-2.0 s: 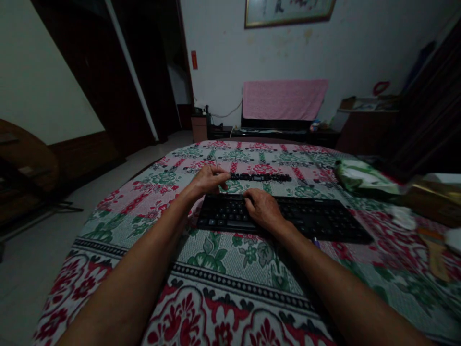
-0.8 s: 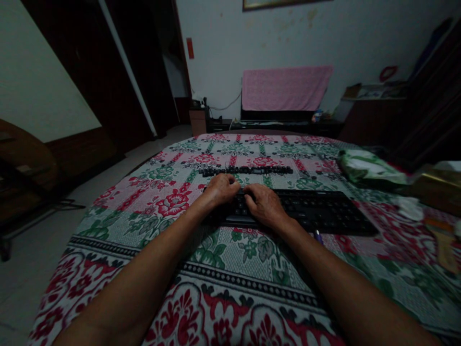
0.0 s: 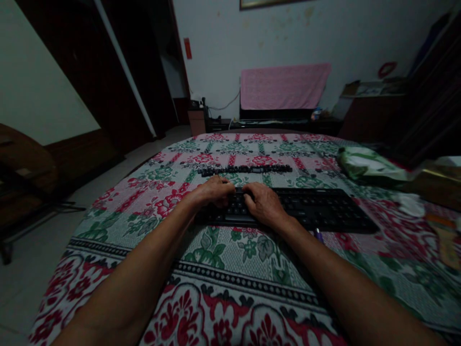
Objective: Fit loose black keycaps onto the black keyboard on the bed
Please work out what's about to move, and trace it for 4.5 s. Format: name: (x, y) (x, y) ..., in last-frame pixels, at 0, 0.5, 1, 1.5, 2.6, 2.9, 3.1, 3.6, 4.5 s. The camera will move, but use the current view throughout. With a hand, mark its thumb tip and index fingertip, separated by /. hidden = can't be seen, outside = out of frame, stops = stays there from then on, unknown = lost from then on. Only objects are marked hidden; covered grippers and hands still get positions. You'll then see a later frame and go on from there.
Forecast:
wire keycap puller: hidden hidden (236, 186) (238, 188) (243, 193) (245, 199) (243, 198) hidden hidden
black keycap: hidden hidden hidden (239, 192) (248, 184) (249, 185) (247, 183) (217, 172) (220, 172)
left hand: (234, 191)/(234, 194) (235, 190)/(236, 195) (233, 181)/(237, 185) (238, 181)/(242, 186) (247, 188)/(251, 182) (251, 189)/(250, 185) (248, 187)/(247, 185) (217, 171)/(218, 168) (219, 173)/(218, 172)
right hand: (247, 196)/(243, 192) (247, 196)/(243, 192) (245, 196)/(241, 190) (244, 197)/(241, 192) (252, 183)/(251, 182) (251, 184)/(252, 183) (251, 182)/(251, 184) (253, 185)/(250, 191) (251, 187)/(248, 191)

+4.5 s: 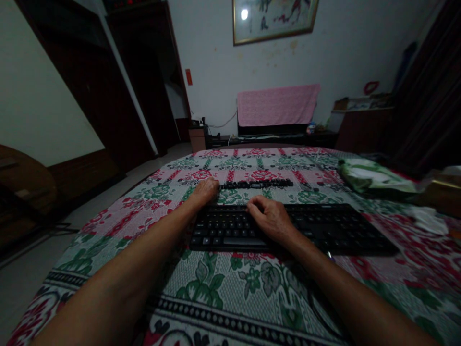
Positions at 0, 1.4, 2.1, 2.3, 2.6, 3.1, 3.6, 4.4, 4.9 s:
wire keycap puller: hidden (241, 205) (237, 192) (238, 193) (239, 193) (240, 200) (240, 202) (242, 198) (242, 198)
left hand: (217, 190)/(216, 189) (244, 210)/(237, 216) (241, 212)/(243, 214) (240, 210)/(242, 215) (238, 211)/(236, 216) (229, 223)/(230, 212) (230, 252)/(232, 214) (230, 251)/(232, 217) (236, 255)/(233, 216)
right hand: (250, 205)/(248, 209) (249, 205)/(245, 203) (243, 196)/(235, 197) (243, 196)/(235, 197) (241, 203)/(235, 198) (234, 205)/(235, 205) (233, 210)/(233, 208) (237, 205)/(237, 205) (237, 205)/(236, 207)

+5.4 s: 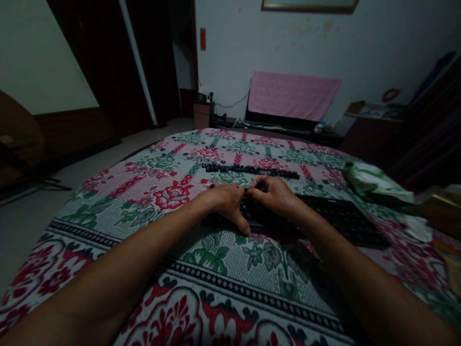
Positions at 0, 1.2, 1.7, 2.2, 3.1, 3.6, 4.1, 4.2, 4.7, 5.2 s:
black keyboard: (290, 215) (290, 205) stops
wire keycap puller: (258, 184) (266, 180) (267, 177) (266, 177) (258, 181) (269, 175) (265, 178) (264, 180) (262, 178) (271, 168)
left hand: (250, 235)/(248, 192) (255, 225)/(250, 189) (251, 226)/(250, 186) (252, 226)/(249, 186) (252, 226)/(251, 187) (252, 225)/(250, 187) (252, 226)/(249, 186) (251, 225)/(249, 187) (252, 225)/(249, 187) (256, 215)/(257, 186)
right hand: (251, 190)/(251, 189) (262, 179)/(258, 185) (263, 178)/(259, 184) (260, 178)/(257, 184) (255, 184)/(252, 183) (262, 178)/(260, 182) (257, 184)/(256, 185) (256, 186)/(255, 186) (257, 184)/(255, 184) (262, 174)/(261, 177)

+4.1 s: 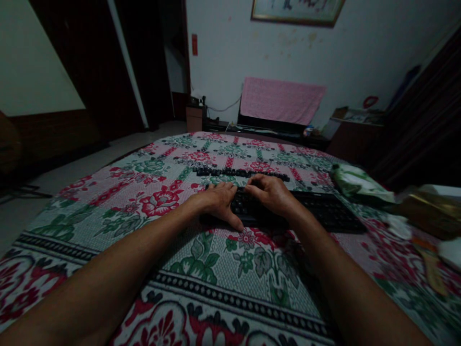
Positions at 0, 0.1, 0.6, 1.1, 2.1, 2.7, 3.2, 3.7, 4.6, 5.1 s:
wire keycap puller: (254, 182) (253, 184) (252, 181) (260, 172) (262, 176) (263, 180) (260, 184) stops
black keycap: hidden hidden hidden (252, 191) hidden (215, 179) stops
left hand: (242, 230)/(240, 190) (242, 230)/(240, 190) (242, 230)/(240, 190) (246, 219)/(248, 190) (228, 185)/(229, 188) (214, 182)/(216, 180) (215, 182)/(215, 180) (210, 183)/(213, 179) stops
right hand: (247, 188)/(246, 188) (246, 190)/(245, 189) (246, 188)/(245, 187) (251, 178)/(250, 181) (253, 174)/(254, 176) (254, 180)/(253, 182) (252, 183)/(251, 185) stops

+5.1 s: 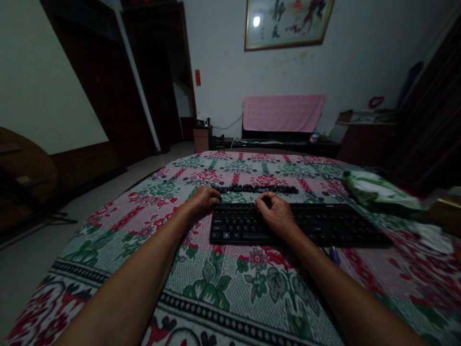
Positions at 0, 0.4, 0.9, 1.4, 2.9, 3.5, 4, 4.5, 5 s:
black keycap: (220, 198) (219, 196) (227, 189) (227, 191) hidden hidden hidden hidden hidden
left hand: (217, 202)/(221, 198) (216, 200)/(220, 199) (227, 191)/(229, 192) (223, 189)/(227, 188) (229, 210)/(235, 207) (229, 210)/(236, 206) (232, 210)/(239, 208) unknown

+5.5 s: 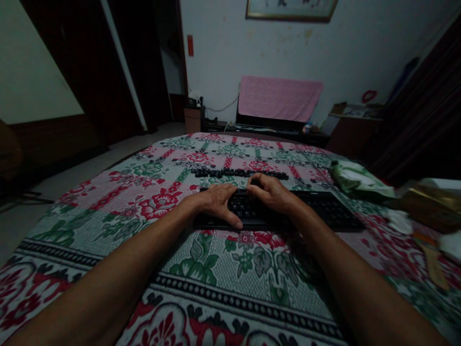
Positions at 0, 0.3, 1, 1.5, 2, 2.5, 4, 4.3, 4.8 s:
wire keycap puller: (255, 181) (255, 183) (266, 170) (262, 172) (260, 175) (271, 176) (265, 183) stops
black keycap: hidden hidden (258, 190) (249, 191) (243, 188) (211, 183) (225, 175) hidden hidden
left hand: (240, 227)/(240, 197) (240, 227)/(240, 197) (241, 226)/(241, 194) (244, 199)/(249, 196) (237, 192)/(236, 191) (210, 183)/(212, 181) (224, 177)/(227, 173) (226, 175)/(230, 168) (238, 199)/(247, 195)
right hand: (248, 188)/(249, 189) (249, 191)/(247, 190) (259, 176)/(261, 177) (252, 179)/(252, 181) (250, 180)/(250, 180) (258, 179)/(257, 182) (257, 183)/(256, 185) stops

